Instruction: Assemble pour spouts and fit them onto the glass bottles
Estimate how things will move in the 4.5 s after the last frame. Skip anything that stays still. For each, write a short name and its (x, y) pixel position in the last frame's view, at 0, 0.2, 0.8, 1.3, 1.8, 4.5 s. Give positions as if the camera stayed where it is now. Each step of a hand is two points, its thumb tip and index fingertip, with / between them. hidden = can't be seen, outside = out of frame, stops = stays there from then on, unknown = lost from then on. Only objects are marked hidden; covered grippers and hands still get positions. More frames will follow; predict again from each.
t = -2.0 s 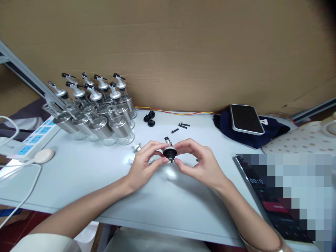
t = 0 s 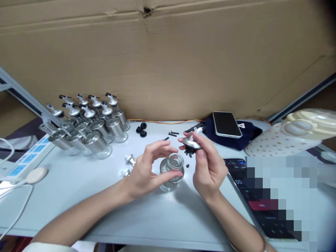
assembled silver pour spout with black stopper and lever: (191, 142) (181, 146) (174, 154) (174, 156) (173, 160) (35, 124)
glass bottle with steel sleeve: (171, 172) (171, 171) (166, 173) (165, 175) (166, 176) (58, 142)
left hand: (181, 177)/(173, 143) (179, 173)/(174, 135) (176, 172)/(178, 149) (172, 173)/(176, 155) (175, 174)/(175, 165) (52, 128)/(27, 107)
right hand: (196, 152)/(192, 134) (175, 168)/(183, 138) (173, 165)/(166, 152) (170, 168)/(167, 153) (173, 170)/(164, 160) (178, 157)/(179, 150)

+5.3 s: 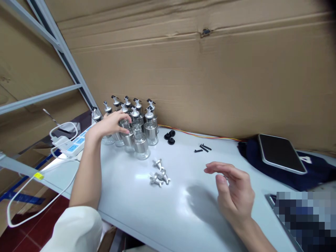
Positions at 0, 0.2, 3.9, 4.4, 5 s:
silver spout body: hidden hidden (198, 173) (200, 187) (201, 188)
left hand: (131, 132)/(130, 124) (134, 140)/(138, 123) unknown
right hand: (216, 174)/(217, 169) (217, 175)/(218, 170) (202, 171)/(198, 168) (205, 177)/(203, 180) (203, 176)/(199, 178)

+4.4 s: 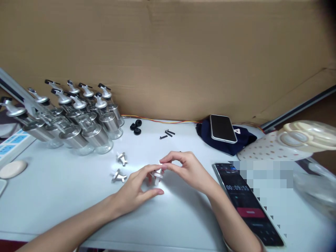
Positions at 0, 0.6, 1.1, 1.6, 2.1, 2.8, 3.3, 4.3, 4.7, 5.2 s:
silver spout body: (158, 175) (159, 175) (158, 173) (164, 171) (162, 169) (163, 170) (162, 172) (161, 167) stops
small black nozzle cap: hidden hidden hidden (184, 157) (181, 161) (166, 160) (166, 161) (167, 158) stops
left hand: (161, 187)/(163, 170) (160, 187)/(165, 176) (159, 186)/(166, 173) (164, 180)/(172, 174) (162, 177)/(169, 170) (163, 179)/(173, 171) (164, 180)/(172, 173) (161, 178)/(159, 163) (159, 176)/(160, 159) (159, 176)/(161, 159)
right hand: (161, 164)/(159, 168) (160, 164)/(156, 166) (159, 163)/(155, 166) (189, 154)/(182, 155) (185, 164)/(179, 165) (169, 159)/(160, 160) (169, 161)/(158, 163) (167, 159)/(163, 159) (169, 155)/(165, 157) (169, 155)/(164, 157)

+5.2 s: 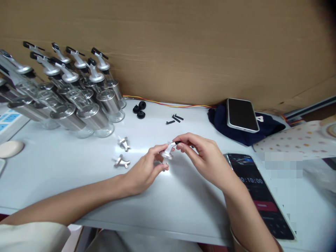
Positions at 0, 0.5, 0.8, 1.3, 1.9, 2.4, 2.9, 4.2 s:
silver spout body: (168, 153) (167, 153) (167, 150) (171, 155) (170, 154) (170, 153) (170, 150) (176, 143)
small black nozzle cap: (177, 143) (177, 143) (177, 140) (181, 144) (179, 144) (178, 143) (178, 140) (195, 141)
black ribbed rubber stopper: (141, 115) (141, 115) (141, 115) (141, 115) (141, 115) (141, 115) (141, 115) (161, 150)
left hand: (164, 165)/(168, 147) (164, 164)/(169, 145) (164, 161)/(169, 143) (167, 166)/(176, 152) (167, 166)/(175, 151) (166, 164)/(172, 151) (167, 163)/(166, 150) (163, 150)/(158, 148)
right hand: (179, 143)/(173, 144) (180, 144)/(170, 143) (177, 141)/(170, 139) (181, 145)/(188, 158) (179, 146)/(170, 145) (178, 145)/(173, 148) (169, 142)/(168, 148) (181, 136)/(182, 142)

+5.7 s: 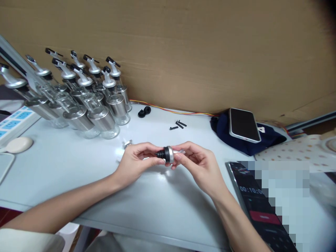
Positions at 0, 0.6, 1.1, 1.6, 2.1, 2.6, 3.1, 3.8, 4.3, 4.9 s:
silver spout body: (172, 154) (168, 151) (169, 150) (167, 149) (164, 153) (163, 154) (163, 157) (162, 152) (163, 152) (162, 145)
black ribbed rubber stopper: (164, 154) (162, 153) (165, 153) (166, 155) (164, 160) (163, 161) (162, 164) (160, 158) (161, 158) (162, 153)
left hand: (165, 161)/(163, 154) (167, 159)/(156, 155) (162, 151)/(163, 151) (165, 158)/(160, 149) (164, 163)/(164, 151) (165, 167)/(161, 157) (163, 171)/(161, 160) (162, 158)/(163, 153) (163, 156)/(164, 156) (163, 158)/(158, 142)
right hand: (173, 153)/(170, 152) (169, 150)/(166, 147) (167, 155)/(165, 151) (168, 159)/(166, 152) (166, 164)/(163, 156) (167, 167)/(162, 160) (167, 170)/(165, 164) (161, 162)/(163, 158) (163, 159)/(163, 157) (165, 157)/(164, 149)

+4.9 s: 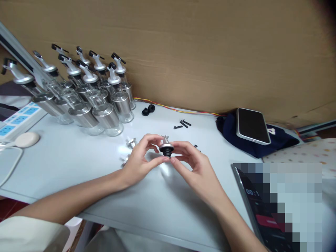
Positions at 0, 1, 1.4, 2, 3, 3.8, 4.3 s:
silver spout body: (166, 144) (168, 148) (167, 152) (167, 151) (165, 149) (167, 151) (168, 154)
black ribbed rubber stopper: (167, 152) (168, 155) (166, 158) (165, 159) (161, 155) (164, 157) (164, 159)
thin black spout lever: (178, 127) (178, 127) (178, 127) (174, 133) (183, 137) (179, 143) (181, 149)
left hand: (168, 157)/(163, 140) (167, 160)/(173, 147) (166, 162)/(171, 151) (169, 163)/(164, 139) (164, 157)/(168, 139) (167, 160)/(171, 142) (168, 163)/(171, 143)
right hand: (170, 156)/(168, 147) (176, 154)/(169, 150) (186, 131)/(179, 124) (179, 134)/(173, 132) (184, 144)/(178, 145) (178, 146)/(169, 145) (178, 146)/(171, 144)

